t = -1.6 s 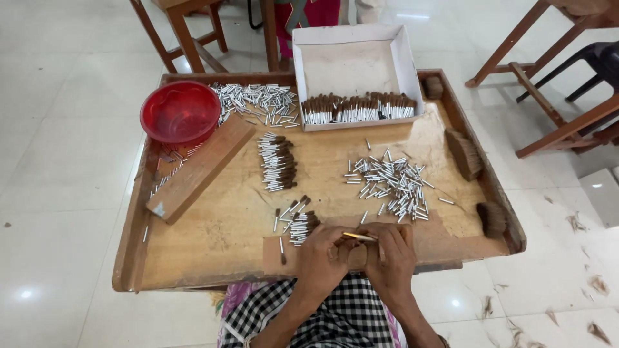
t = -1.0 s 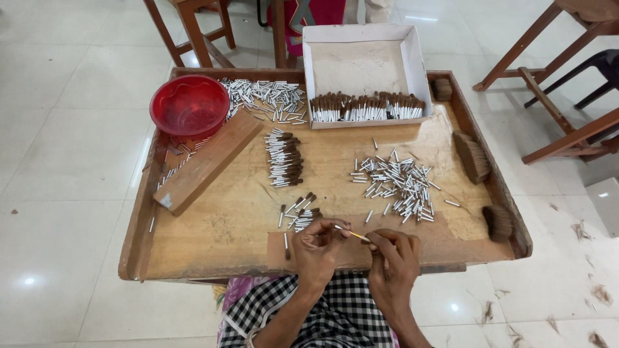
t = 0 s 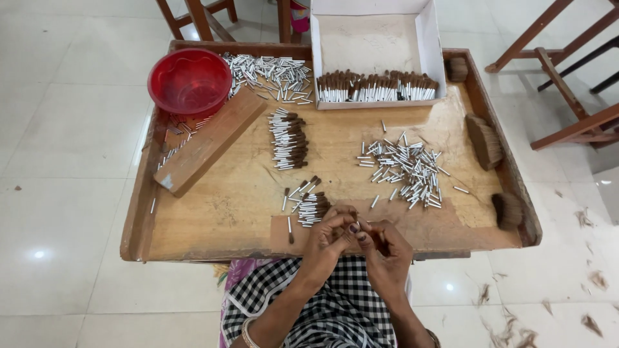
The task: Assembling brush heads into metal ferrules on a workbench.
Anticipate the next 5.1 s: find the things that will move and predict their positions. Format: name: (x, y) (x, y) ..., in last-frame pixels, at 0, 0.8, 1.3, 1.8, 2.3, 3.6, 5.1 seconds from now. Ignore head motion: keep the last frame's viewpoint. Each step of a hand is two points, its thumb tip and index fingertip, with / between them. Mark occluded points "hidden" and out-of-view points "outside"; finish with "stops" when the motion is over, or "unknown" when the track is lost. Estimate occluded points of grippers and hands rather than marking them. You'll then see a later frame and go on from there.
thin yellow-tipped stick tool: (379, 235) (388, 203) (382, 218) (360, 224) (404, 225) (375, 215) (399, 218)
metal ferrule with bristles: (357, 222) (326, 232) hidden hidden hidden hidden hidden
metal ferrule with bristles: hidden hidden (365, 222) (338, 216) (358, 230) hidden hidden
metal ferrule with bristles: hidden hidden hidden hidden hidden (340, 206) (353, 217)
left hand: (358, 228)/(363, 230) (311, 216)/(321, 203) (349, 217)/(353, 212) (344, 216)/(344, 213) (356, 235)/(361, 229) (345, 210)/(347, 206) (356, 230)/(358, 222)
right hand: (363, 233)/(365, 230) (381, 210)/(390, 198) (371, 225)/(370, 213) (376, 229)/(370, 222) (366, 225)/(362, 223) (385, 223)/(382, 215) (375, 221)/(367, 213)

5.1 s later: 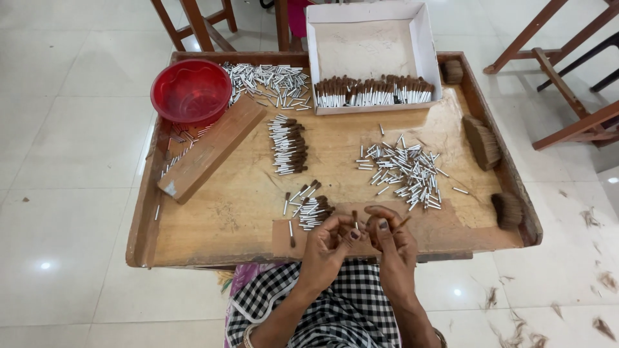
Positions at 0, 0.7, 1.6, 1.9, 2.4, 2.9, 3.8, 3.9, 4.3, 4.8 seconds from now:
thin yellow-tipped stick tool: (401, 222) hidden (367, 227) (370, 228) (376, 231) (384, 175) (376, 222) (375, 223) (377, 226) (380, 229)
metal ferrule with bristles: (356, 221) (332, 238) hidden hidden hidden hidden hidden hidden hidden hidden
metal ferrule with bristles: hidden hidden (346, 221) (362, 229) (354, 225) (327, 239) hidden hidden hidden hidden
metal ferrule with bristles: hidden hidden hidden hidden hidden hidden (349, 212) (351, 215) (365, 224) (357, 223)
left hand: (359, 235)/(361, 227) (326, 215)/(333, 203) (354, 223)/(354, 218) (358, 235)/(362, 228) (359, 233)/(364, 233) (308, 219)/(318, 203) (356, 214)/(354, 209) (356, 215)/(356, 212) (360, 231)/(365, 225) (359, 229)/(362, 227)
right hand: (378, 226)/(370, 218) (383, 193)/(390, 188) (384, 233)/(376, 226) (371, 229)/(369, 221) (369, 234)/(367, 223) (397, 189)/(395, 175) (395, 231)/(388, 221) (392, 232)/(385, 223) (372, 225)/(368, 217) (364, 231)/(364, 227)

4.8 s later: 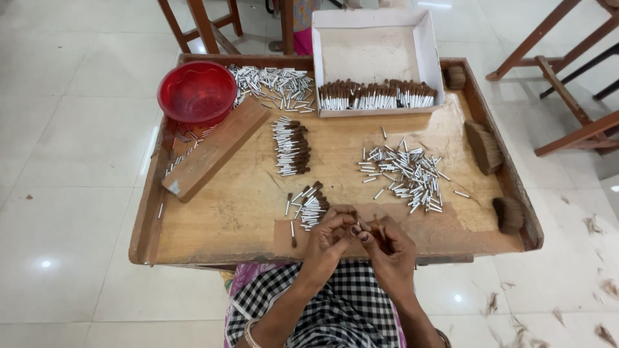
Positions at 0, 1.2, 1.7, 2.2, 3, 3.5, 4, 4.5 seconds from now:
thin yellow-tipped stick tool: (381, 230) (368, 233) (392, 233) (406, 227) (355, 208) (365, 223) (371, 226) (376, 229)
bundle of brown bristles: (385, 242) hidden (398, 242) hidden hidden hidden hidden (382, 242)
metal ferrule with bristles: hidden (343, 223) (351, 222) (359, 228) hidden hidden hidden hidden
metal ferrule with bristles: hidden hidden hidden hidden (356, 217) (340, 212) (360, 229) (354, 224)
left hand: (360, 230)/(363, 228) (351, 226)/(349, 221) (347, 226)/(351, 219) (358, 241)/(364, 235) (342, 224)/(351, 208) (348, 218)/(345, 216) (358, 232)/(359, 224) (354, 232)/(359, 227)
right hand: (365, 232)/(365, 228) (391, 244)/(382, 232) (376, 232)/(372, 223) (381, 231)/(372, 223) (376, 215)/(370, 204) (388, 234)/(380, 224) (367, 228)/(368, 219) (364, 233)/(362, 230)

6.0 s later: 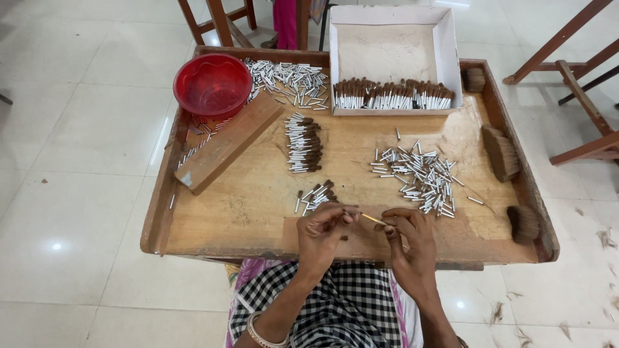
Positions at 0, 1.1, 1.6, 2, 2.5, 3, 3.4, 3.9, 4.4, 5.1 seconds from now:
thin yellow-tipped stick tool: (376, 220) (390, 175) (364, 181) (376, 212) (403, 214) (395, 217) (372, 169) (384, 202) (373, 220) (414, 225)
bundle of brown bristles: hidden hidden hidden hidden (407, 230) (403, 227) (400, 225) (396, 222) (397, 228) (399, 237)
metal ferrule with bristles: (348, 214) (334, 235) hidden hidden hidden hidden hidden hidden hidden hidden
metal ferrule with bristles: hidden hidden (366, 197) (347, 202) (359, 210) (357, 216) (334, 236) hidden hidden hidden
metal ferrule with bristles: hidden hidden hidden hidden hidden hidden hidden (367, 215) (347, 210) (365, 229)
left hand: (353, 219)/(356, 213) (320, 212)/(329, 199) (359, 207)/(361, 197) (354, 208)/(354, 202) (358, 216)/(361, 207) (364, 227)/(369, 224) (318, 212)/(327, 202) (362, 215)/(361, 206) (355, 216)/(355, 209) (363, 234)/(369, 229)
right hand: (388, 230)/(380, 223) (399, 187)/(395, 171) (385, 198)/(379, 185) (394, 221)/(389, 214) (385, 219)/(382, 213) (381, 221)/(371, 214) (385, 180)/(383, 172) (371, 213)/(371, 209) (395, 231)/(387, 223) (371, 228)/(368, 225)

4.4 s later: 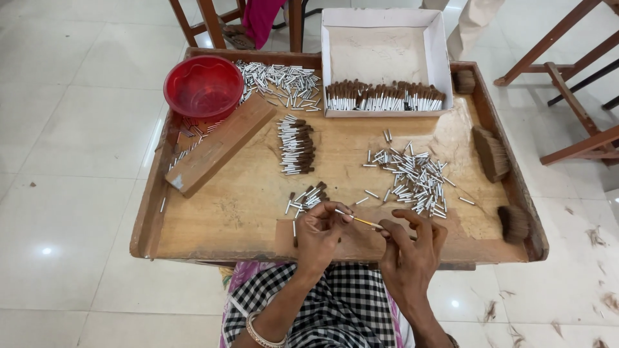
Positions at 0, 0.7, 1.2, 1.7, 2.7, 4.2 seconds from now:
thin yellow-tipped stick tool: (368, 222) (408, 227) (350, 237) (368, 208) hidden (363, 223)
metal ferrule with bristles: (342, 213) (360, 232) (329, 237) hidden hidden hidden
left hand: (350, 218)/(349, 212) (358, 237)/(363, 231) (333, 222)/(340, 217) (351, 229)/(358, 218) (357, 240)/(361, 232) (343, 219)/(343, 213)
right hand: (390, 233)/(382, 225) (366, 230)/(363, 227) (363, 233)/(357, 227) (379, 223)/(373, 209) (366, 231)/(364, 227) (389, 236)/(379, 224)

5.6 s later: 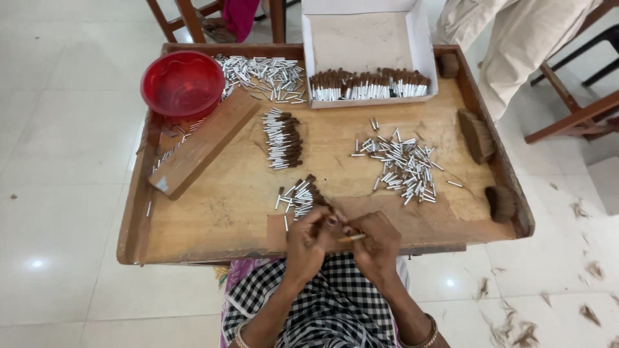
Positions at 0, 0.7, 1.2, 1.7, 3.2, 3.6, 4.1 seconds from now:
thin yellow-tipped stick tool: (352, 238) (371, 199) (354, 212) (403, 210) (367, 209) (360, 211) (392, 211)
metal ferrule with bristles: hidden (344, 205) (333, 205) (355, 220) hidden hidden hidden
metal ferrule with bristles: hidden hidden hidden hidden (333, 202) (336, 205) (353, 216)
left hand: (337, 222)/(341, 220) (347, 214)/(350, 204) (341, 207)/(340, 205) (351, 228)/(356, 221) (341, 204)/(341, 200) (341, 208)/(342, 201) (353, 224)/(356, 219)
right hand: (351, 225)/(356, 224) (378, 213)/(379, 197) (376, 219)/(368, 211) (363, 217)/(360, 214) (384, 216)/(377, 209) (376, 216)/(368, 209) (367, 212)/(359, 209)

